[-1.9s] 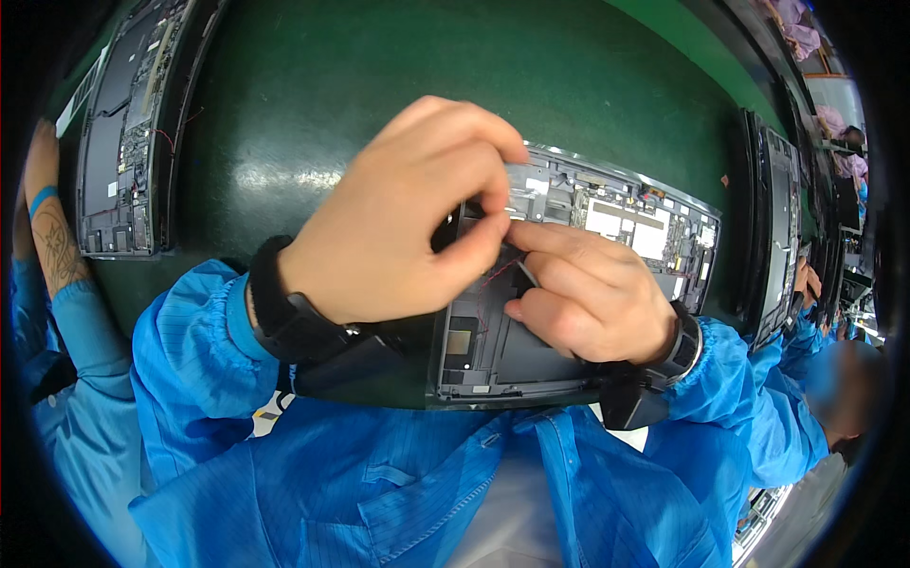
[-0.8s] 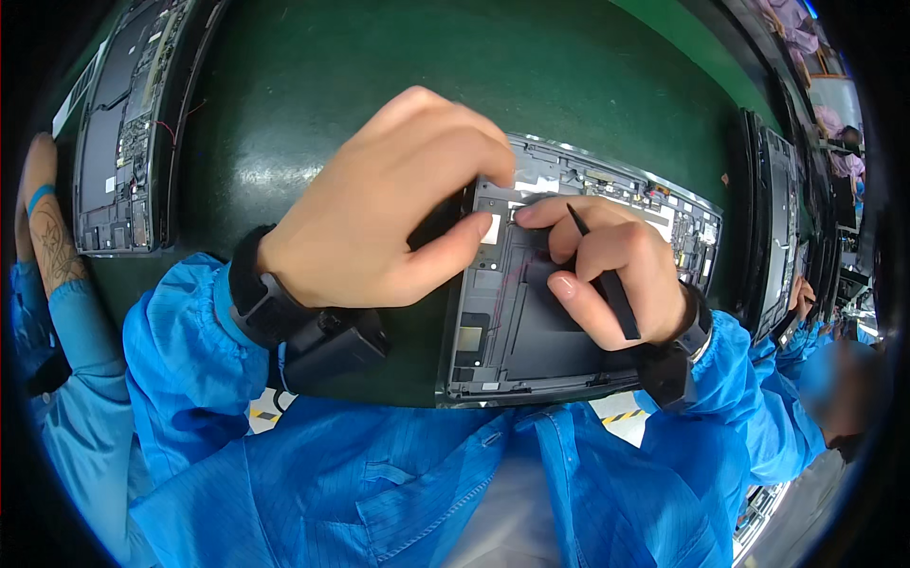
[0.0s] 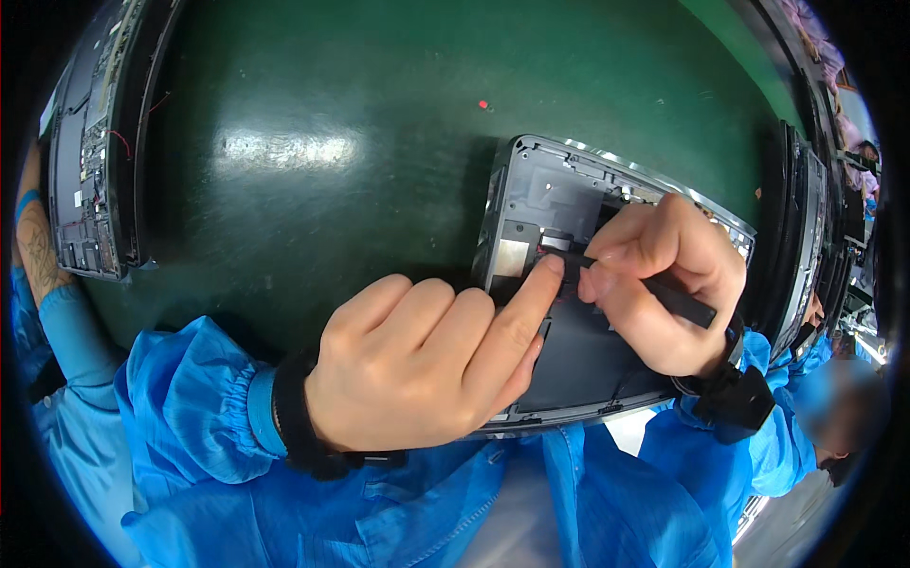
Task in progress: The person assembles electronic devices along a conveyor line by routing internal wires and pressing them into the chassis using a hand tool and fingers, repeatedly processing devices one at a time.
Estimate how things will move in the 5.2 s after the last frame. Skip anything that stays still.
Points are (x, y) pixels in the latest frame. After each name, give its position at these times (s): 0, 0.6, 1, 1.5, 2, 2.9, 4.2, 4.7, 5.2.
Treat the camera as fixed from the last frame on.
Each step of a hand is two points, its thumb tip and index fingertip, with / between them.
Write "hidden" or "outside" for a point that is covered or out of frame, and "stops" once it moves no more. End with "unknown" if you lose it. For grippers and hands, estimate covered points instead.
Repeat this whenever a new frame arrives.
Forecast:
open laptop chassis: (590, 291) (588, 285) (587, 277) (597, 285) (605, 293) (609, 300) (626, 294) (625, 306) (620, 313)
black pry tool: (647, 288) (628, 316) (644, 281) hidden hidden hidden (608, 286) (688, 243) (672, 260)
left hand: (508, 330)/(540, 258) (504, 334)/(527, 271) (471, 257)/(539, 210) (465, 285)/(532, 254) (472, 262)/(516, 257) (513, 232)/(540, 225) (567, 262)/(579, 259) (559, 256)/(555, 249) (551, 253)/(569, 206)
right hand: (599, 274)/(630, 275) (588, 302)/(606, 313) (603, 355)/(627, 325) (559, 341)/(564, 345) (556, 361)/(579, 349) (579, 350)/(577, 334) (611, 344)/(615, 322) (628, 241)/(673, 232) (616, 231)/(665, 208)

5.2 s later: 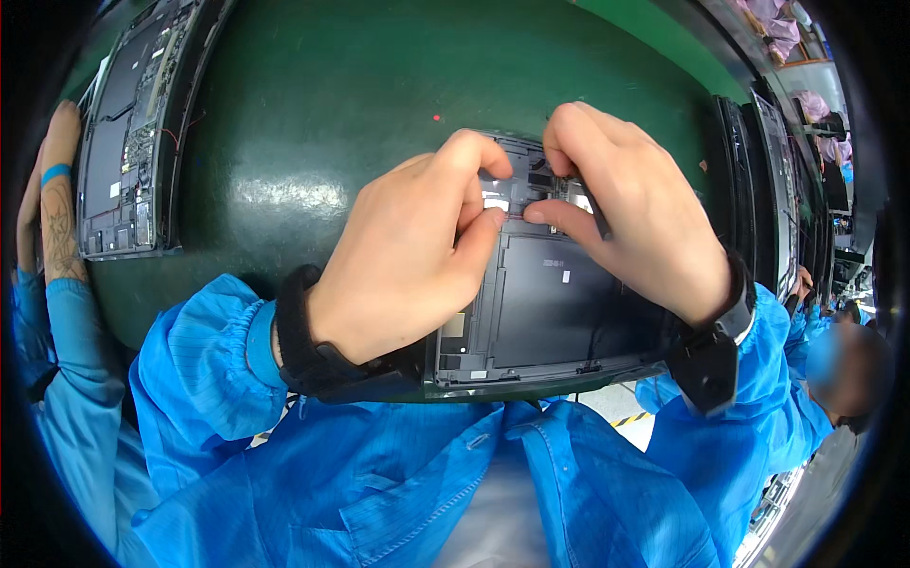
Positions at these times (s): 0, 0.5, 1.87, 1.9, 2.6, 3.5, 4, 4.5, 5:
black pry tool: (594, 210) (621, 205) (548, 373) (548, 375) (557, 288) (526, 308) (520, 355) (527, 365) (537, 359)
left hand: (490, 220)/(495, 178) (488, 213)/(500, 177) (497, 202)/(539, 145) (496, 201)/(538, 144) (487, 204)/(543, 146) unknown
right hand: (545, 198)/(571, 164) (563, 194)/(597, 192) (504, 340)/(518, 342) (503, 345)/(518, 347) (517, 260)/(525, 257) (500, 301)/(514, 297) (489, 327)/(508, 329) (494, 336)/(512, 343) (488, 345)/(511, 349)

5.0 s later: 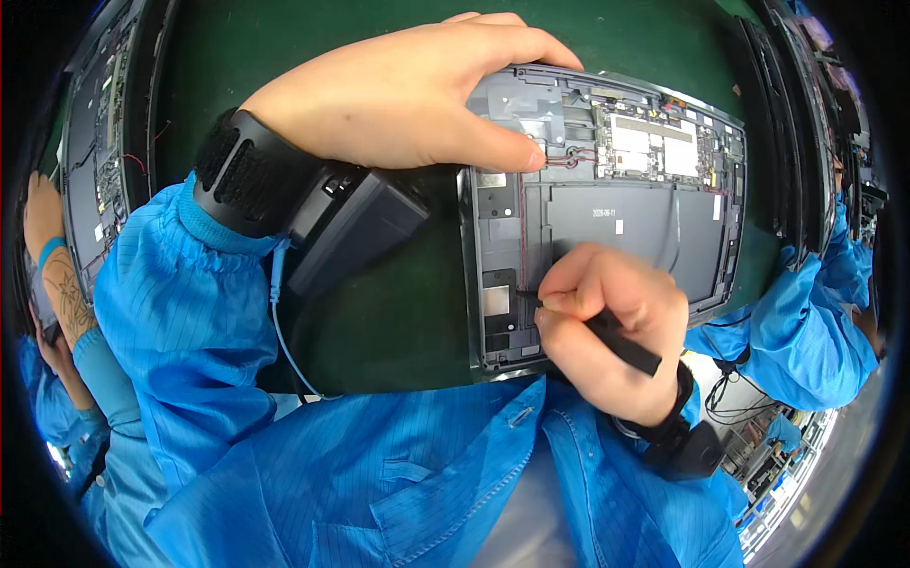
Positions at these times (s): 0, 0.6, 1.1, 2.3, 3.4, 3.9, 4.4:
open laptop chassis: (604, 216) (608, 219) (611, 221) (584, 188) (805, 145) stops
black pry tool: (604, 332) (621, 293) (615, 274) (702, 328) hidden hidden hidden
right hand: (547, 321)/(574, 325) (563, 274)/(582, 268) (560, 246)/(583, 243) (651, 315)/(690, 303) unknown

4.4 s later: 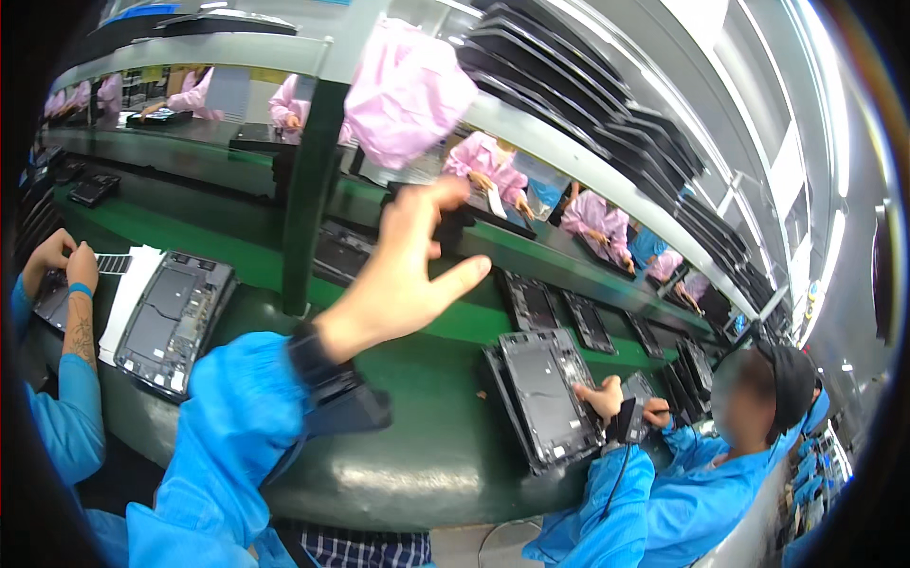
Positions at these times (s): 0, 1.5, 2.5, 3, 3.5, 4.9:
open laptop chassis: (171, 321) (413, 494) (416, 504) (414, 501) stops
black pry tool: hidden (433, 505) hidden hidden hidden (420, 485)
left hand: (476, 282)/(466, 206) (381, 466)/(379, 456) (368, 475)/(364, 461) stops
right hand: (576, 384)/(598, 385) (399, 492)/(416, 487) (389, 498)/(404, 494) (391, 497)/(403, 494) (389, 492)/(394, 490) (395, 480)/(406, 477)

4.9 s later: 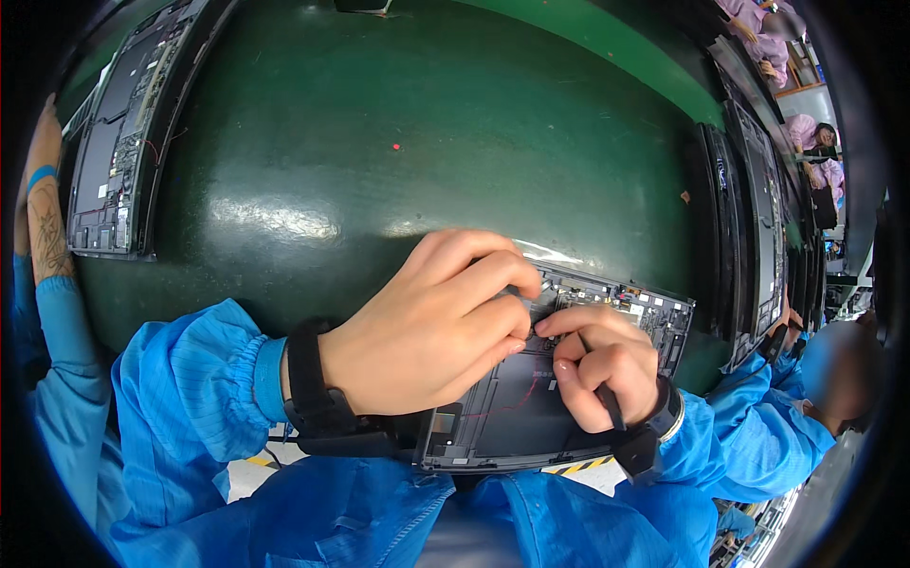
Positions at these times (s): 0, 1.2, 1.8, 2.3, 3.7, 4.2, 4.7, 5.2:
open laptop chassis: (555, 369) (563, 355) (564, 351) (564, 334) (552, 368) (544, 363) stops
black pry tool: (603, 390) (570, 356) hidden hidden (579, 387) (585, 429) (558, 400) (530, 371)
left hand: (505, 349)/(509, 336) (520, 308)/(515, 298) (513, 308)/(518, 287) (489, 290)/(486, 280) (491, 334)/(488, 325) (482, 327)/(484, 323) (474, 327)/(477, 321) (445, 322)/(473, 317)
right hand: (555, 363)/(581, 371) (538, 331)/(547, 336) (524, 335)/(514, 328) (501, 326)/(501, 310) (546, 377)/(560, 375) (544, 391)/(562, 386) (541, 402)/(550, 392) (532, 401)/(547, 392)

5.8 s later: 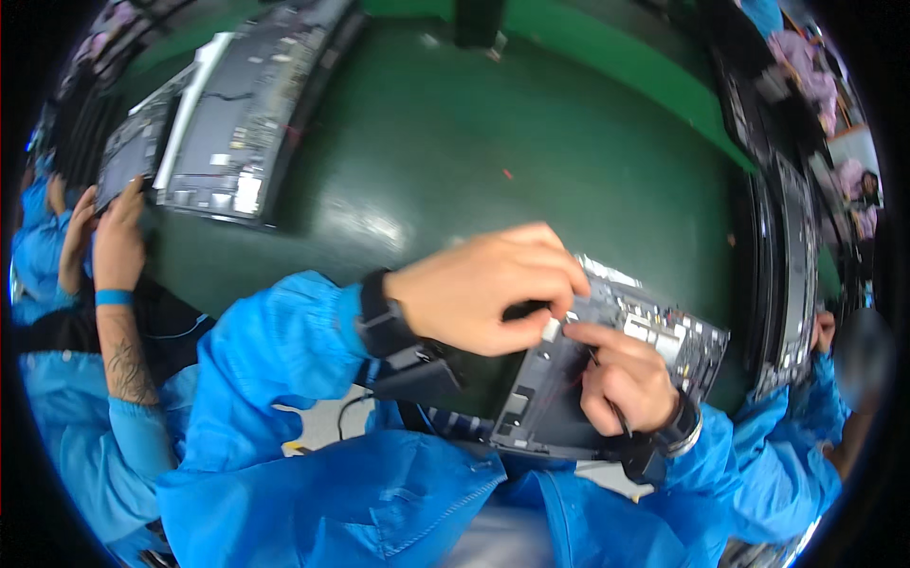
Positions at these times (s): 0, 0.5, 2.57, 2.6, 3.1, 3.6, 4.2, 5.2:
open laptop chassis: (604, 372) (612, 374) (651, 360) (652, 352) (635, 342) (623, 370) (627, 375) (613, 367)
black pry tool: (614, 409) (614, 391) hidden hidden hidden hidden (630, 427) (608, 379)
left hand: (540, 318)/(554, 313) (567, 298)/(569, 298) (615, 284)/(612, 280) (621, 279)/(620, 275) (616, 252)/(618, 247) (570, 335)/(559, 326) (586, 337)/(582, 332) (575, 352)/(589, 342)
right hand: (585, 380)/(599, 384) (591, 368)/(602, 363) (642, 321)/(649, 326) (647, 315)/(652, 319) (652, 295)/(656, 295) (596, 371)/(601, 366) (603, 400)/(617, 391) (600, 399)/(611, 396)

